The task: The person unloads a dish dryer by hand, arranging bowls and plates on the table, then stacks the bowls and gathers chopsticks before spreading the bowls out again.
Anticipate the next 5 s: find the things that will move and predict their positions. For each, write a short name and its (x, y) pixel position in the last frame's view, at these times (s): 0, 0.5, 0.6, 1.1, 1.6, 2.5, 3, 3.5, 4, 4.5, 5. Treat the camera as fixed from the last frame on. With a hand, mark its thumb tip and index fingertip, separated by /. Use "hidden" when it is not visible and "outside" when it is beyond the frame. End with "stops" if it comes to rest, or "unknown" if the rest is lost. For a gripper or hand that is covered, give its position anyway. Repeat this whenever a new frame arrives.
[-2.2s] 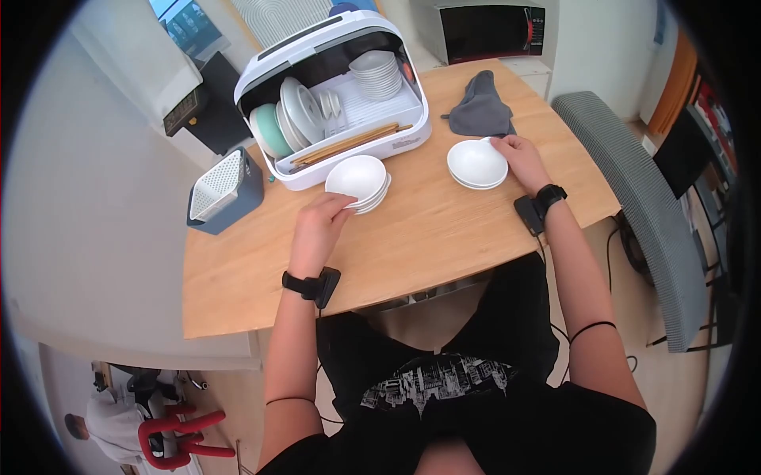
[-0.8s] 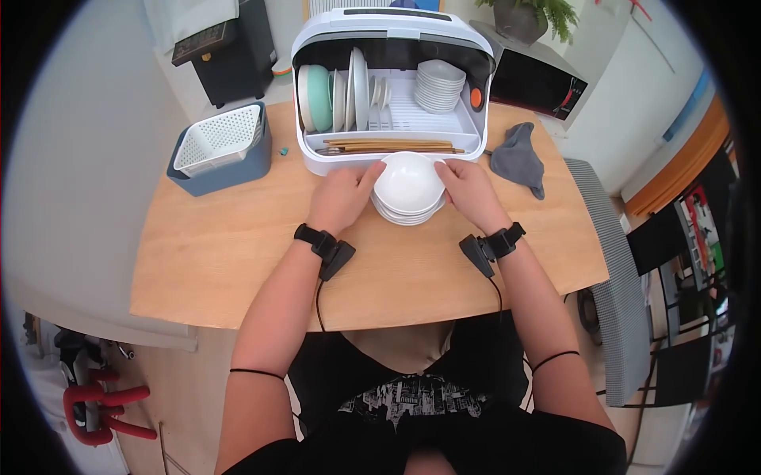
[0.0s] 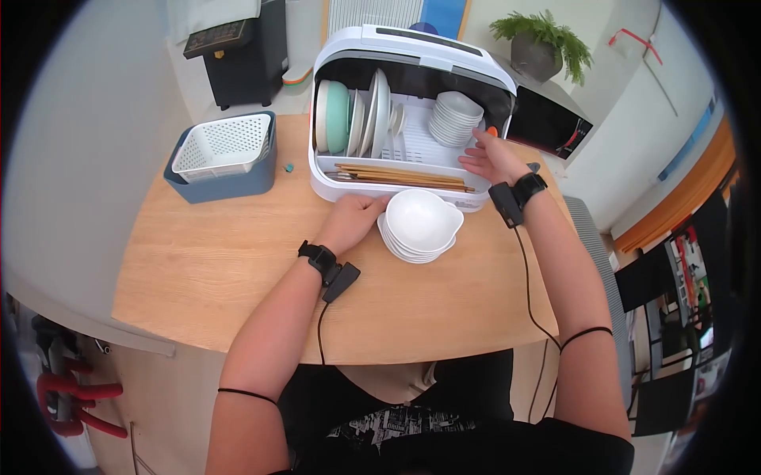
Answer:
small white saucer: (400, 119) hidden hidden hidden (431, 126) (491, 267) (498, 259) (499, 261) (501, 269) (527, 259) hidden
small white saucer: (391, 116) hidden hidden hidden (429, 130) (489, 270) (497, 273) stops
right hand: (475, 127)/(471, 142) (398, 115)/(404, 109) (391, 111)/(397, 106) (394, 105)/(403, 106) (450, 116)/(453, 125) (508, 256)/(499, 264) (514, 253)/(507, 259) (515, 257)/(513, 259) (498, 282)/(504, 241) (519, 283)/(522, 238) (502, 305)/(500, 254)

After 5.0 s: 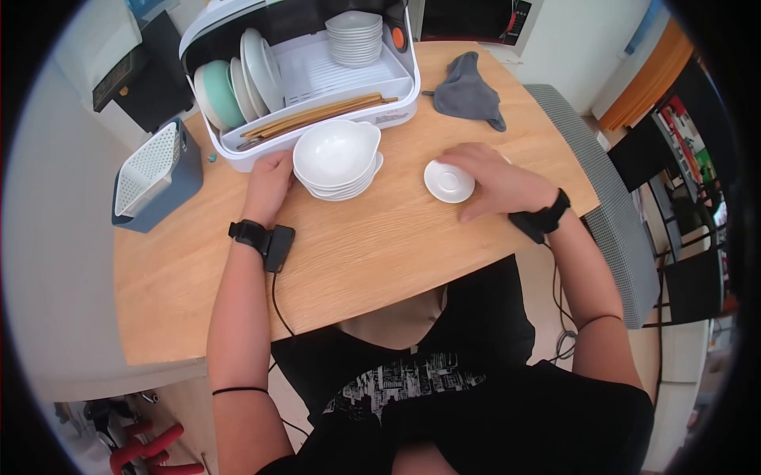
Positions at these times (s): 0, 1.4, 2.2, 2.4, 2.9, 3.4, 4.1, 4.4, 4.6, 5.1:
small white saucer: hidden hidden (463, 173) (463, 173) (463, 173) (463, 173) (463, 173) (458, 177) (426, 121) (283, 76)
small white saucer: (449, 179) (478, 170) (333, 53) (306, 60) (301, 78) (297, 76) (280, 72) stops
right hand: (468, 215)/(445, 158) (483, 200)/(466, 151) (327, 81)/(333, 38) (299, 82)/(305, 49) (301, 98)/(297, 63) (286, 72)/(297, 50) (481, 205)/(457, 152) (475, 205)/(439, 156) (434, 162)/(408, 104) (290, 97)/(285, 56)

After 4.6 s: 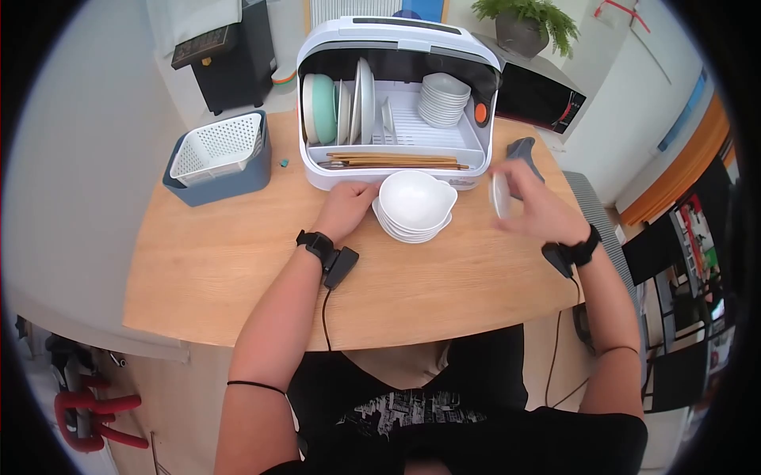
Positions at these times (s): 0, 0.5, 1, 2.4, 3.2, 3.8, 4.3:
small white saucer: (499, 196) (388, 117) (383, 122) (386, 104) stops
right hand: (495, 230)/(488, 178) (388, 137)/(392, 98) (382, 144)/(381, 105) (394, 108)/(397, 87) (382, 122)/(374, 120) (461, 88)/(457, 105) (446, 89)/(451, 99)

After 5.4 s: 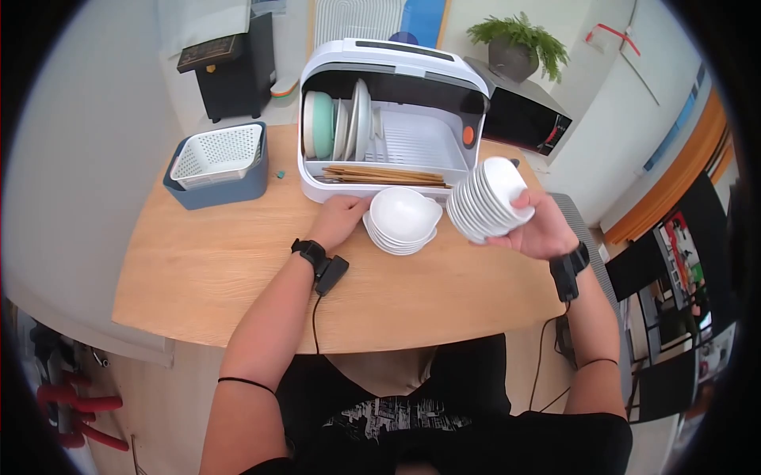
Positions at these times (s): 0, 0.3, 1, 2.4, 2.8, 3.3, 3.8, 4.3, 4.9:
stack of white round eared bowls: (401, 233) (401, 233) (401, 233) (394, 229) (432, 145) (430, 132) (427, 125) stops
short stack of white round eared bowls: (404, 214) (404, 214) (404, 214) (393, 214) (428, 127) (430, 120) stops
stack of white square bowls: (485, 202) (490, 247) (469, 246) stops
white square bowl: (507, 190) (502, 235) (482, 231) (482, 231) (482, 231) (482, 231) (482, 231) (485, 230) (489, 216)
left hand: (370, 198)/(360, 216) (369, 199)/(363, 220) (366, 195)/(366, 216) (381, 229)/(380, 216) (419, 148)/(415, 140) (421, 131)/(413, 134) (421, 122)/(406, 127) (500, 248)/(489, 194) (497, 257)/(499, 188)
right hand: (516, 199)/(484, 186) (513, 244)/(487, 232) (520, 213)/(496, 223) (501, 192)/(490, 194) stops

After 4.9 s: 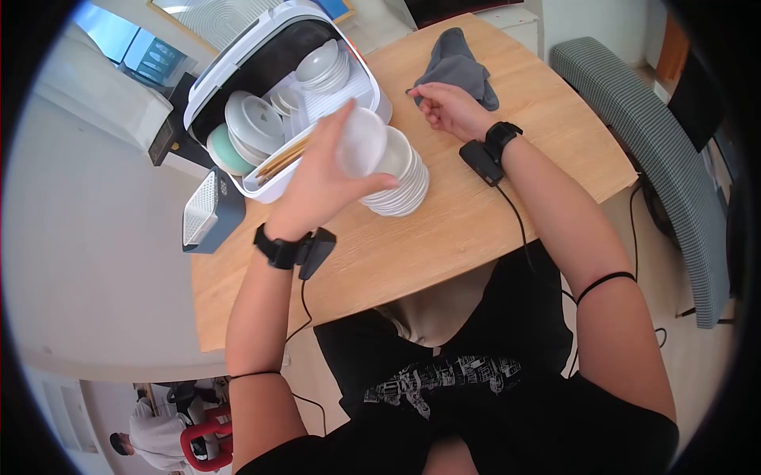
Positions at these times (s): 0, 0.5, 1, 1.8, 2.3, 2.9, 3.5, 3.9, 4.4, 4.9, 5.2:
white square bowl: (360, 142) (306, 222) stops
white square bowl: (388, 160) (388, 160) (377, 163) (259, 243) (263, 250) stops
white square bowl: hidden hidden hidden (380, 165) (380, 165) (332, 163) (346, 272) (358, 245) stops
white square bowl: hidden hidden hidden hidden hidden (392, 161) (392, 161) (377, 165) (368, 169) (459, 162) (442, 161)
left hand: (393, 187)/(354, 104) (331, 240)/(299, 194) (390, 207)/(359, 119) (275, 257)/(244, 219) (336, 209)/(303, 138) (351, 203)/(319, 122) (357, 298)/(341, 244) (373, 272)/(356, 226) (305, 280)/(307, 279) (301, 280)/(308, 300) (306, 279)/(313, 297)
right hand: (420, 86)/(410, 95) (420, 88)/(410, 96) (422, 86)/(412, 94) (422, 87)/(411, 93) (426, 85)/(415, 90) (421, 87)/(412, 93) (407, 86)/(398, 90) (361, 188)/(349, 144) (370, 204)/(333, 147) (459, 193)/(441, 125) (434, 198)/(419, 126)

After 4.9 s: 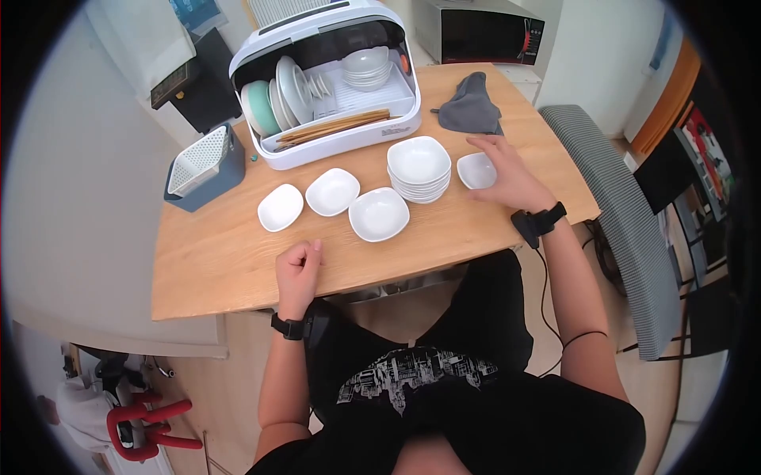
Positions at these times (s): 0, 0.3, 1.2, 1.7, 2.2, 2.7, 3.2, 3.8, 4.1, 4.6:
white square bowl: (281, 208) (281, 208) (281, 208) (281, 208) (281, 208) (281, 208) (281, 208) (281, 208) (281, 208) (296, 187)
white square bowl: (419, 160) (419, 160) (477, 121) (520, 164) (530, 170) stops
white square bowl: hidden hidden (424, 163) (424, 163) (428, 161) (369, 156) (308, 255) (308, 237) (308, 235) (322, 223)
white square bowl: hidden hidden hidden hidden hidden (421, 168) (408, 165) (447, 150) (520, 204) (496, 188)
left hand: (319, 241)/(317, 264) (323, 242)/(322, 263) (327, 247)/(324, 266) (423, 197)/(413, 165) (436, 190)/(420, 135) (384, 187)/(357, 128) (321, 275)/(296, 232) (311, 252)/(288, 225) (297, 229)/(286, 213) (313, 200)/(307, 192)
right hand: (474, 194)/(472, 140) (458, 192)/(459, 135) (454, 137)/(471, 101) (507, 165)/(527, 140) (523, 188)/(532, 170) (499, 188)/(502, 169) (392, 182)/(406, 141) (435, 170)/(449, 123) (508, 216)/(513, 172) (485, 202)/(486, 165)

